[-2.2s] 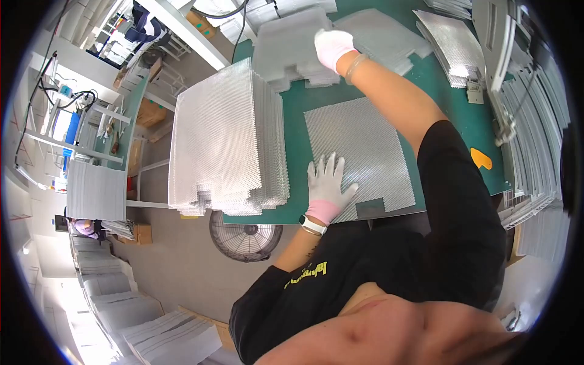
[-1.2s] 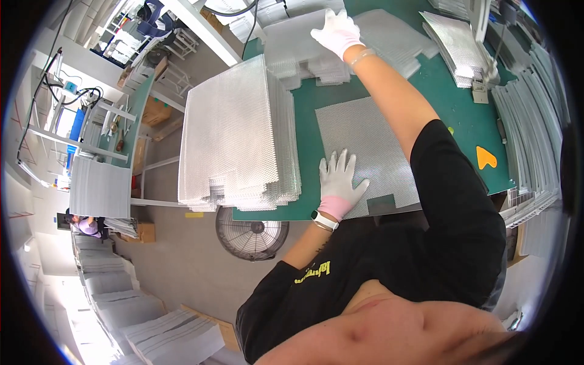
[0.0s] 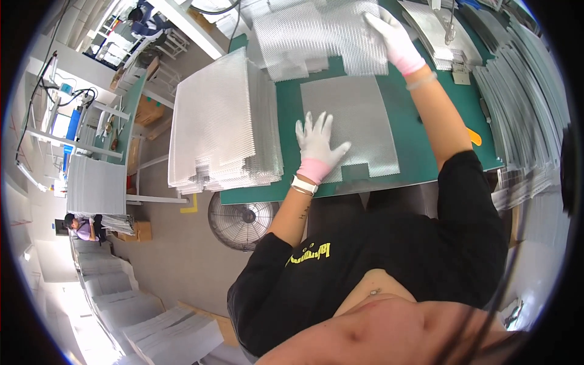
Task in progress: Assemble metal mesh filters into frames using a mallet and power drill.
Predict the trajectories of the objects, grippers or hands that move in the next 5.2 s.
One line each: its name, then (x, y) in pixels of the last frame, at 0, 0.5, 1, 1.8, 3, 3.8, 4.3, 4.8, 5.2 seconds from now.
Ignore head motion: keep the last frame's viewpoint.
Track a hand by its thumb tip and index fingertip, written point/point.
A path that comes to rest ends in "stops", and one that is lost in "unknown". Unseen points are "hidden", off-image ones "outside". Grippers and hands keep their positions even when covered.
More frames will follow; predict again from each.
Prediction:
notched metal mesh sheet: (321, 32) (364, 86) (349, 123) (350, 124) (354, 127) stops
left hand: (346, 143)/(327, 114) (354, 161)/(355, 160) (326, 151)/(292, 127) (327, 149)/(309, 126) (336, 173)/(318, 140) (348, 176)/(335, 144) (353, 163)/(342, 133) (371, 44)/(363, 36) (366, 46)/(363, 45)
right hand: (367, 15)/(359, 6) (420, 86)/(414, 73) (390, 127)/(398, 105) (384, 134)/(389, 117) (377, 27)/(391, 21) (388, 37)/(386, 37) (390, 28)/(395, 26) (384, 28)/(386, 24) (387, 36)/(386, 29)

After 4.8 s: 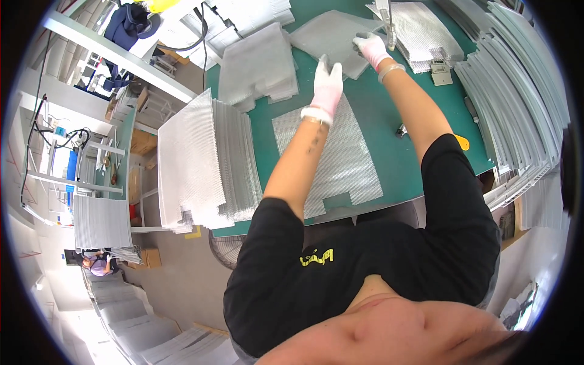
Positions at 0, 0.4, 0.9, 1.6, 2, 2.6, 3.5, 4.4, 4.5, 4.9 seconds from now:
notched metal mesh sheet: hidden hidden (364, 32) (364, 32) (364, 30) (365, 32) (354, 33) (361, 25) (365, 12) (462, 50)
left hand: (346, 64)/(339, 56) (346, 65)/(344, 62) (348, 59)/(357, 60) (341, 59)/(347, 60) (347, 63)/(346, 63) (347, 74)/(342, 63) (332, 53)/(323, 55) (373, 70)/(362, 55) (369, 70)/(358, 57) (366, 67)/(356, 56)
right hand: (363, 42)/(366, 37) (366, 50)/(366, 43) (377, 45)/(381, 36) (355, 62)/(365, 50) (367, 58)/(370, 53) (393, 41)/(400, 38) (381, 25)/(383, 20) (423, 25)/(417, 19) (424, 23)/(418, 16) (506, 58)/(501, 39)

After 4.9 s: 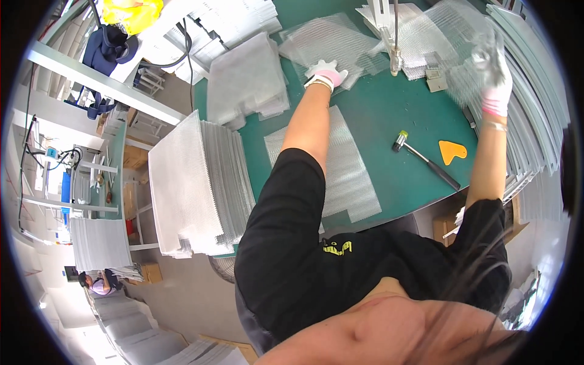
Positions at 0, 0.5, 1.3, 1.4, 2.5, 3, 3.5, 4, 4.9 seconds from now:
notched metal mesh sheet: (449, 50) (424, 113) (312, 173) (314, 174) (315, 169) (315, 169) (315, 169) (315, 169) hidden
notched metal mesh sheet: (327, 44) (327, 44) (327, 44) (327, 44) (327, 44) (327, 44) (316, 82) (316, 177) (315, 171)
left hand: (344, 72)/(332, 62) (351, 124)/(370, 123) (302, 218)/(281, 205) (303, 217)/(282, 204) (327, 212)/(316, 205) (325, 215)/(315, 204) (314, 214)/(310, 206) (301, 215)/(262, 199) (305, 209)/(273, 192)
right hand: (494, 52)/(488, 31) (474, 129)/(486, 112) (367, 194)/(363, 172) (366, 194)/(363, 173) (307, 95)/(308, 85) (256, 58)/(264, 53) (272, 33)/(260, 13) (377, 185)/(368, 173) (366, 193)/(365, 175)

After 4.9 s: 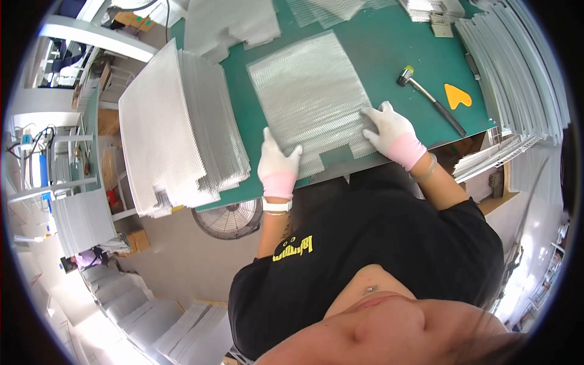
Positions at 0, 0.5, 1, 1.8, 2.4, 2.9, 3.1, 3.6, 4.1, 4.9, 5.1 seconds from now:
shiny notched metal mesh sheet: hidden outside outside outside outside (284, 45) (306, 77) (312, 103) (311, 99) (321, 119) (321, 119)
gray plastic latch: (443, 30) (443, 30) (443, 30) (443, 30) (443, 30) (443, 30) (443, 30) (443, 30) (443, 30) (436, 39) (439, 81)
left hand: (299, 148)/(263, 128) (298, 142)/(277, 117) (314, 153)/(293, 123) (310, 171)/(290, 143) (324, 163)/(304, 135) (306, 117)/(298, 101) (300, 143)/(274, 120) (307, 146)/(274, 123) (309, 146)/(277, 123) (324, 203)/(314, 186) (316, 191)/(322, 189)
right hand: (370, 130)/(368, 110) outside (412, 7)/(425, 3) outside outside (390, 116)/(405, 86) (391, 116)/(402, 67) (364, 120)/(371, 85) (365, 117)/(367, 91) (434, 40)/(440, 32) (438, 81)/(437, 76)

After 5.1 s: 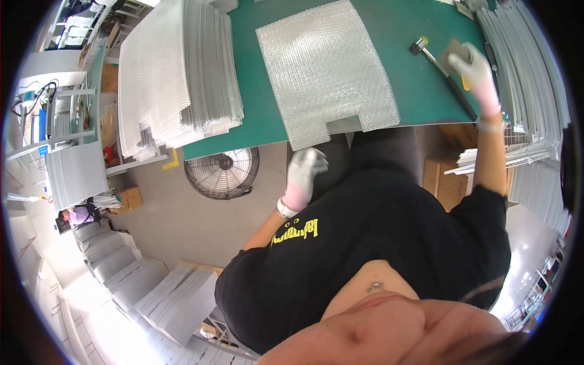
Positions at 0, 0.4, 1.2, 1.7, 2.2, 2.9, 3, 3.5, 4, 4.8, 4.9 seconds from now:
shiny notched metal mesh sheet: (326, 73) (326, 75) (328, 81) (329, 88) (325, 88) (334, 86) (345, 97) (349, 101) (350, 93) (356, 77) (356, 77)
gray plastic latch: (454, 55) (337, 152) (351, 143) (347, 147) (346, 152) (363, 143) (384, 152) (384, 154) (373, 145) (376, 138) (376, 138)
left hand: (311, 151)/(317, 150) (304, 134)/(310, 143) (324, 134)/(330, 131) (338, 142)/(343, 147) (335, 146)/(342, 152) (360, 117)/(371, 89) (379, 135)/(389, 108) (379, 137)/(388, 112) (338, 100)/(348, 79) (353, 150)/(355, 114) (351, 148)/(355, 112)
right hand: (452, 58)/(452, 54) (340, 153)/(338, 135) (359, 137)/(350, 133) (365, 131)/(359, 137) (367, 132)/(361, 138) (371, 136)/(357, 136) (395, 138)/(382, 134) (391, 135)/(382, 134) (357, 187)/(348, 181) (445, 146)/(455, 140) (454, 153)/(466, 151)

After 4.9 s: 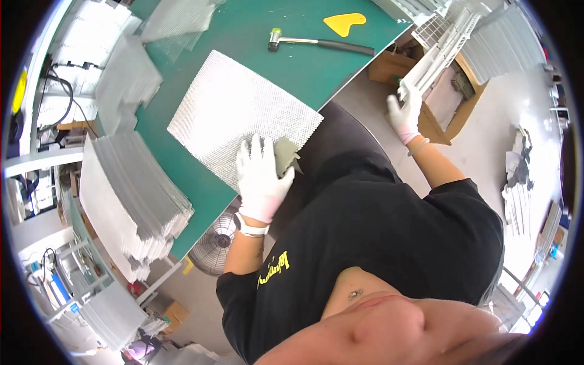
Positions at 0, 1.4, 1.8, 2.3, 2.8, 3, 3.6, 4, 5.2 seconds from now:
shiny notched metal mesh sheet: (245, 116) (245, 116) (245, 116) (233, 121) (209, 105) (209, 103) (209, 118) (206, 106) (84, 77)
gray plastic latch: (286, 155) (286, 155) (286, 155) (255, 180) (234, 146) (232, 144) (237, 152) (238, 157) (127, 145)
bendable metal frame strip: (438, 57) (320, 207) (345, 166) (351, 167) (348, 167) (347, 165) (368, 174) (374, 173) (236, 155)
left hand: (290, 167)/(270, 137) (175, 263)/(202, 246) (222, 185)/(204, 179) (284, 136)/(297, 118) (256, 94)/(266, 86) (261, 90)/(271, 86) (200, 182)/(196, 172) (215, 177)/(193, 162) (125, 164)/(126, 172)
right hand: (394, 97)/(404, 85) (480, 38)/(467, 33) (295, 17)/(288, 31) (319, 122)/(309, 92) (301, 115)/(285, 94) (300, 119)/(285, 96) (264, 89)/(257, 87) (282, 86)/(271, 79) (213, 33)/(202, 19)

